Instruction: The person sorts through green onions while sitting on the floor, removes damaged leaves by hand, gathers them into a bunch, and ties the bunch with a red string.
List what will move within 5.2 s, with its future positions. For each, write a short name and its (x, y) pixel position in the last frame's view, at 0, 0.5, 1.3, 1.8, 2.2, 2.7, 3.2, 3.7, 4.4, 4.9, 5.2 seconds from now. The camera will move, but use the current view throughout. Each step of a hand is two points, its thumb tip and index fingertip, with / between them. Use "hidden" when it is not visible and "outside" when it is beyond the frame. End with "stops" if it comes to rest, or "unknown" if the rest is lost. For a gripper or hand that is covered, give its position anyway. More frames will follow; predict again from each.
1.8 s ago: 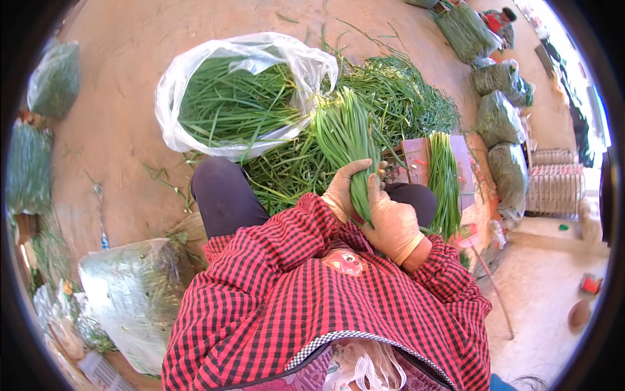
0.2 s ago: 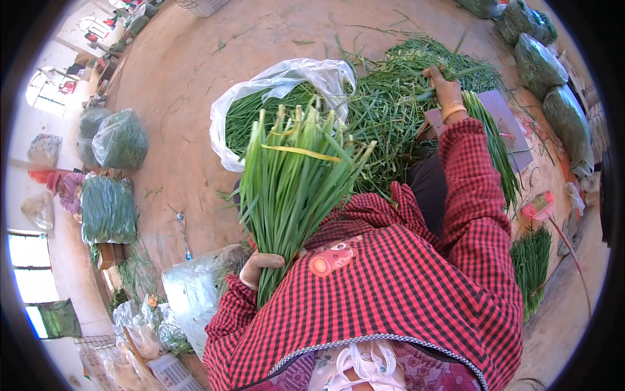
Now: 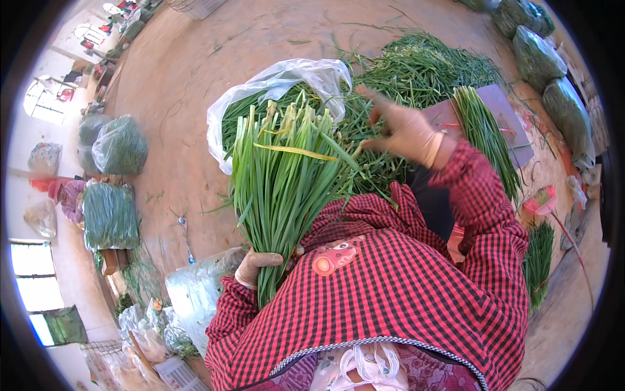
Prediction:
bunch of green onions: (283, 186) (292, 181) (308, 198) (309, 200) (283, 195) (278, 195) (278, 194) (275, 193) (299, 195) (303, 197) (305, 196)
left hand: (280, 262)/(295, 237) (279, 268)/(291, 238) (287, 280)/(294, 249) (289, 283)/(297, 250) (274, 274)/(289, 250) (271, 276)/(282, 252) (270, 277)/(281, 251) (267, 277)/(281, 249) (298, 266)/(301, 239) (301, 265)/(305, 242) (301, 266)/(305, 244)
right hand: (370, 149)/(366, 91) (398, 74)/(376, 88) (349, 113)/(345, 122) (330, 126)/(319, 131) (375, 120)/(377, 107) (363, 112)/(364, 103) (357, 167)/(354, 165) (372, 129)/(373, 121) (385, 96)/(379, 96) (336, 168)/(328, 157) (377, 112)/(373, 107)

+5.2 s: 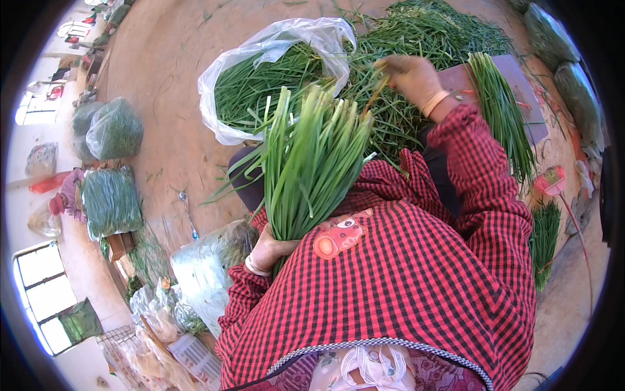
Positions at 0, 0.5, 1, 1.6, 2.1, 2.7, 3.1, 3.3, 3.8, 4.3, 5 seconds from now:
bunch of green onions: (307, 166) (301, 168) (305, 168) (318, 178) (324, 181) (308, 161) (306, 166) (301, 170) (298, 180) (291, 187) (298, 187)
left hand: (305, 243)/(309, 218) (306, 244)/(306, 216) (301, 246)/(300, 218) (305, 242)/(300, 212) (309, 235)/(302, 207) (278, 224)/(265, 193) (273, 221)/(257, 193) (272, 221)/(254, 197) (257, 225)/(251, 198) (250, 224)/(247, 201) (251, 223)/(249, 200)
right hand: (384, 73)/(378, 67) (326, 142)/(333, 127) (405, 41)/(410, 34) (360, 92)/(358, 60) (292, 102)/(300, 123) (420, 29)/(419, 48) (354, 115)/(351, 112) (371, 77)/(366, 75) (379, 80)/(378, 81) (325, 152)/(329, 146) (351, 156)/(347, 145)

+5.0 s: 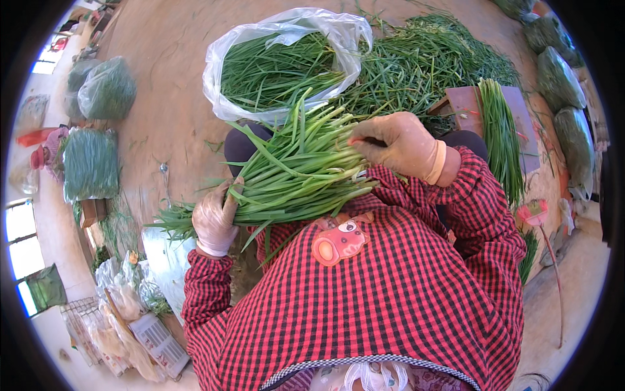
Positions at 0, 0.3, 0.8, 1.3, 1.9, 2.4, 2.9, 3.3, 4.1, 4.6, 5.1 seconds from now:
bunch of green onions: (293, 174) (294, 177) (294, 179) (296, 180) (300, 179) (288, 157) (296, 166) (301, 172) (299, 172) (289, 155) (305, 148)
left hand: (236, 205)/(239, 179) (236, 204)/(242, 177) (238, 202)/(244, 176) (239, 203)/(245, 177) (244, 209)/(248, 182) (254, 207)/(239, 183) (255, 209)/(236, 179) (256, 211)/(241, 182) (263, 208)/(245, 176) (256, 209)/(241, 181) (266, 203)/(253, 169)
right hand: (359, 150)/(355, 139) (372, 126)/(367, 122) (364, 146)/(361, 143) (329, 143)/(307, 127) (409, 96)/(406, 77) (369, 74)/(363, 81) (348, 87)/(344, 84) (417, 70)/(415, 58) (415, 56)/(400, 60) (348, 114)/(345, 112) (384, 101)/(379, 92)

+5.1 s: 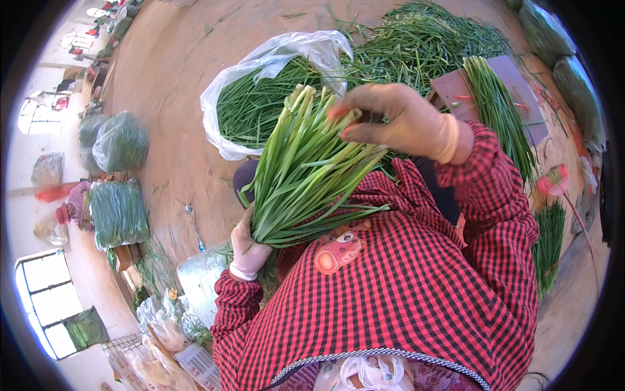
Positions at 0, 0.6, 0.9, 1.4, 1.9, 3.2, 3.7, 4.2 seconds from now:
bunch of green onions: (305, 174) (309, 180) (308, 181) (301, 183) (313, 184) (264, 163) (326, 81) (411, 67)
left hand: (278, 230)/(261, 202) (283, 237)/(267, 207) (284, 239)/(271, 209) (280, 239)/(264, 212) (285, 240)/(273, 213) (272, 231)/(276, 207) (352, 159)/(300, 106) (266, 120)/(287, 103)
right hand: (349, 122)/(346, 114) (331, 103)/(325, 102) (368, 48)/(358, 61) (353, 119)/(346, 112) (318, 99)/(306, 71) (319, 182)/(298, 166) (319, 109)/(311, 94) (431, 108)/(394, 79)

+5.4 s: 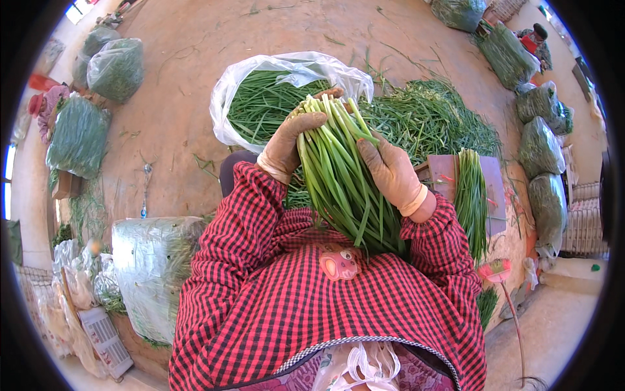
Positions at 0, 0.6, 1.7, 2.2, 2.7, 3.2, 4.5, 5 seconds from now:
bunch of green onions: (347, 176) (350, 183) (357, 187) (363, 162) (280, 103) (280, 103) (287, 123) (282, 130)
left hand: (320, 113)/(340, 92) (320, 127)/(348, 106) (318, 126)/(331, 117) (293, 86)/(297, 75) (166, 26)/(173, 15) (158, 51)/(182, 36) (167, 87)/(184, 67) (163, 97)/(185, 80)
right hand: (362, 144)/(359, 132) (363, 140)/(361, 127) (546, 68)/(544, 66) (521, 83)/(517, 80) (389, 180)/(390, 177) (347, 135)/(338, 122) (326, 130)/(325, 135) (357, 151)/(352, 134)

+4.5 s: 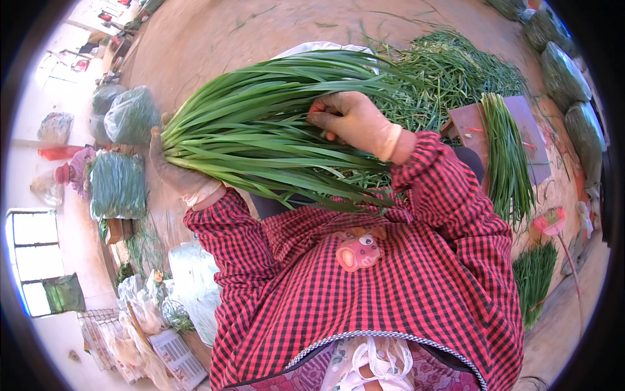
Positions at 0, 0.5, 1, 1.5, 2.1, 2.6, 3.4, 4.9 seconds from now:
bunch of green onions: (273, 127) (273, 134) (279, 131) (279, 140) (287, 142) (290, 137) (284, 146) (257, 147)
left hand: (158, 137)/(166, 116) (158, 145)/(172, 124) (168, 147)/(183, 123) (188, 139)/(189, 128) (183, 145)/(184, 131) (186, 142)/(188, 122) (168, 151)/(176, 133) (197, 133)/(192, 129)
right hand: (310, 122)/(314, 125) (342, 133)/(335, 117) (301, 138)/(289, 132) (281, 142)/(284, 144) (307, 140)/(307, 147) (278, 132)/(271, 122) (349, 125)/(348, 130) (370, 156)/(358, 146)

